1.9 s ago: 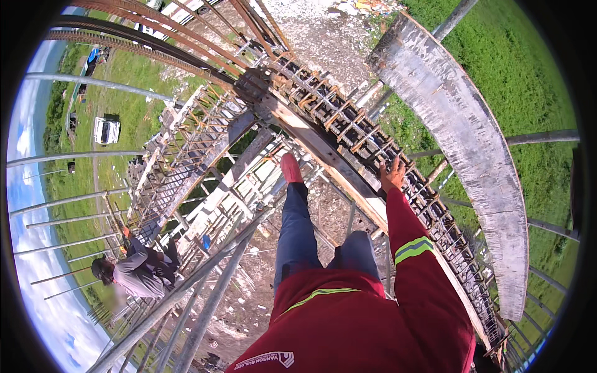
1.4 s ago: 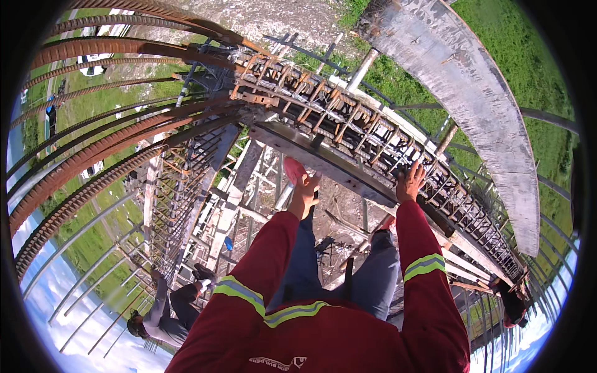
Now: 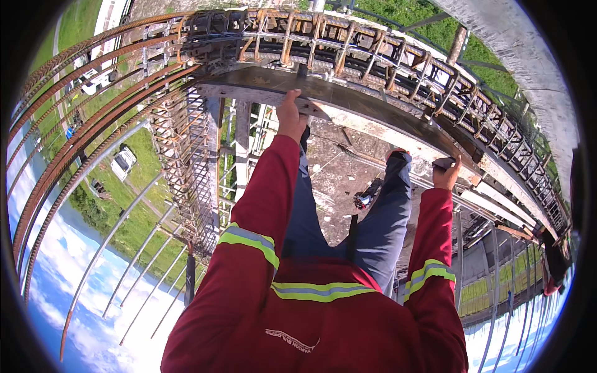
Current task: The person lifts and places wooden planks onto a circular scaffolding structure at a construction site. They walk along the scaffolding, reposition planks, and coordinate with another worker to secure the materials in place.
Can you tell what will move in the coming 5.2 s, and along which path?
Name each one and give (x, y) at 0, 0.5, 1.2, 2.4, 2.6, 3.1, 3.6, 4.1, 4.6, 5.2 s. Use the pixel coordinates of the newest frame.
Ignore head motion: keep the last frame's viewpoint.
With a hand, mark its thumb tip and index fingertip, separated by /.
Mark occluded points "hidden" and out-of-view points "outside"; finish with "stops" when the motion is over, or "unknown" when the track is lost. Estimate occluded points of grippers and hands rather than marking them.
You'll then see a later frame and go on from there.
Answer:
wood-framed black plywood formwork panel: (350, 110) (341, 106) (356, 119) (340, 101) (340, 102) (347, 91) (349, 77) (332, 84) (349, 104) (361, 106)
left hand: (294, 90)/(297, 91) (276, 85)/(277, 84) (248, 90)/(249, 86) (260, 85)/(262, 84) (258, 86)/(262, 84) (280, 78)/(274, 73) (294, 56)/(294, 62) (284, 79)/(280, 81) (260, 86)/(266, 84) (244, 80)/(251, 76)
right hand: (459, 157)/(451, 156) (448, 157)/(443, 158) (443, 167)/(438, 165) (462, 149)/(456, 149) (463, 152)/(456, 154) (468, 139)/(459, 137) (455, 133)/(456, 147) (416, 135)/(422, 115) (399, 137)/(405, 114) (463, 141)/(452, 140)

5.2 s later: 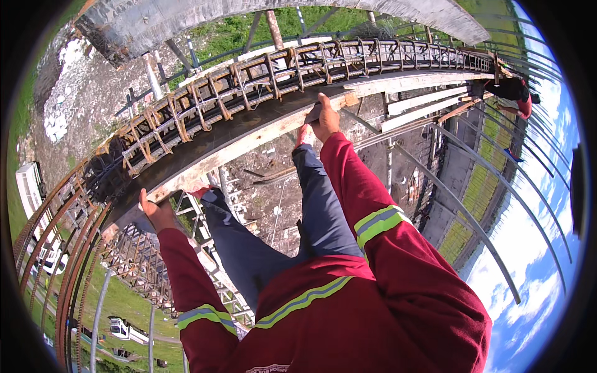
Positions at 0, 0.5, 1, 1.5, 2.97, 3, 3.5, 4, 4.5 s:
wood-framed black plywood formwork panel: (229, 145) (235, 154) (219, 160) (220, 160) (255, 129) (253, 129) (276, 122) (284, 117) (278, 120)
left hand: (141, 192)/(145, 185) (142, 197)/(144, 193) (153, 190)/(156, 185) (149, 192)/(152, 191) (195, 134)/(162, 129) (214, 121)/(182, 108) (265, 94)/(244, 66) (249, 96)/(239, 69) (258, 97)/(250, 69)
right hand: (321, 95)/(315, 103) (325, 123)/(322, 126) (343, 118)/(336, 122) (332, 117)/(325, 119) (303, 111)/(310, 114) (302, 110)/(309, 112) (291, 107)/(298, 113) (291, 107)/(293, 120) (288, 109)/(294, 117)

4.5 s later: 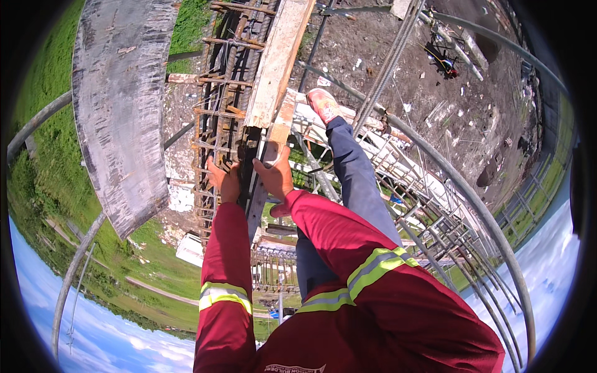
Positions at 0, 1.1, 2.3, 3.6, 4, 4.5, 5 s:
wood-framed black plywood formwork panel: (259, 182) (254, 193) (261, 211) (257, 199) (249, 232) (254, 238) (250, 238)
left hand: (237, 164)/(209, 156) (247, 158)/(219, 151) (249, 148)/(222, 142) (238, 238)/(252, 244) (234, 238)/(248, 241) (245, 240)/(250, 239) (244, 240)/(247, 237)
right hand: (257, 163)/(273, 151) (267, 147)/(287, 133) (276, 127)/(293, 133) (279, 80)/(314, 66) (217, 204)/(195, 183) (204, 209)/(192, 198) (206, 212)/(195, 203)

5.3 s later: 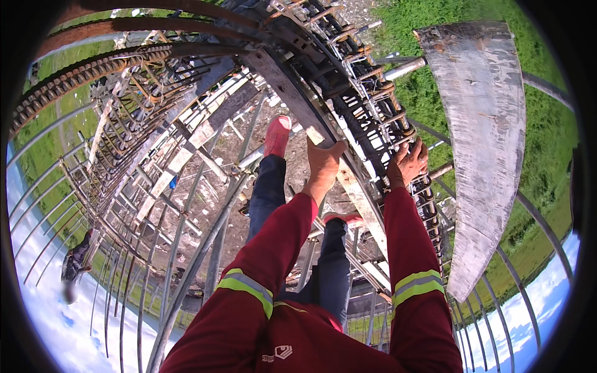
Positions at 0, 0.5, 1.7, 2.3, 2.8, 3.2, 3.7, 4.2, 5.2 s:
wood-framed black plywood formwork panel: (338, 159) (333, 149) (342, 185) (374, 218) (375, 217) (372, 213) (373, 215) stops
left hand: (344, 143)/(325, 125) (341, 141)/(330, 129) (323, 104)/(311, 98) (308, 90)/(301, 90) (310, 91)/(308, 93) (306, 88)/(307, 91) (315, 96)/(316, 97) stops
right hand: (404, 142)/(419, 139) (403, 143)/(417, 139) (392, 273)/(390, 273) (404, 261)/(399, 263) (405, 262)/(399, 263) (402, 262)/(396, 258) (400, 261)/(397, 254) (400, 263)/(398, 257) (403, 265)/(399, 255)

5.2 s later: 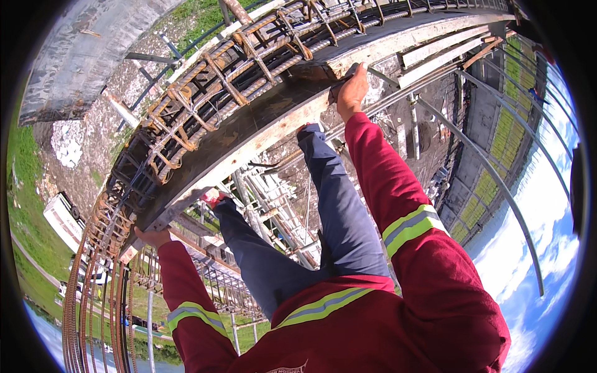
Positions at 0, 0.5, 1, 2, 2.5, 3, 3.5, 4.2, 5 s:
wood-framed black plywood formwork panel: (235, 147) (235, 147) (236, 147) (234, 145) (243, 132) (231, 129) (233, 133) (299, 194) (311, 108)
left hand: (135, 228)/(141, 215) (134, 227)/(140, 215) (135, 227)/(141, 215) (134, 226)/(143, 215) (241, 160)/(217, 130) (231, 139)/(214, 110) (221, 151)/(212, 125) (220, 315)/(192, 299) unknown
right hand: (366, 64)/(351, 65) (365, 63)/(352, 62) (364, 63)/(351, 62) (358, 58)/(347, 64) (338, 53)/(333, 58) (343, 142)/(343, 141) (304, 199)/(303, 197) (359, 127)/(336, 114) (343, 106)/(316, 89)

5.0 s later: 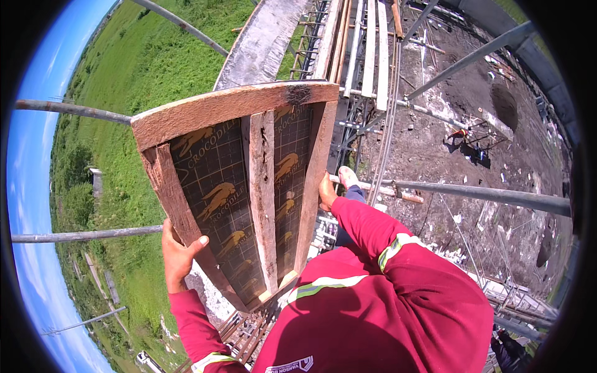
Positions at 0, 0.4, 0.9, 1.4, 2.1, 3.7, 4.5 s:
wood-framed black plywood formwork panel: (257, 191) (266, 175) (277, 163) (286, 168) (276, 181) (293, 205) (305, 237)
left hand: (207, 239)/(182, 215) (209, 161)/(199, 149) (230, 142)/(227, 134) (260, 154)/(247, 146) (258, 181)/(240, 178) (281, 244)/(266, 236) (312, 259)/(302, 247)
right hand: (325, 170)/(313, 174) (332, 189)/(322, 193) (340, 190)/(330, 202) (339, 186)/(327, 192) (319, 186)/(336, 180) (329, 169)/(324, 173) (315, 188)/(320, 192)

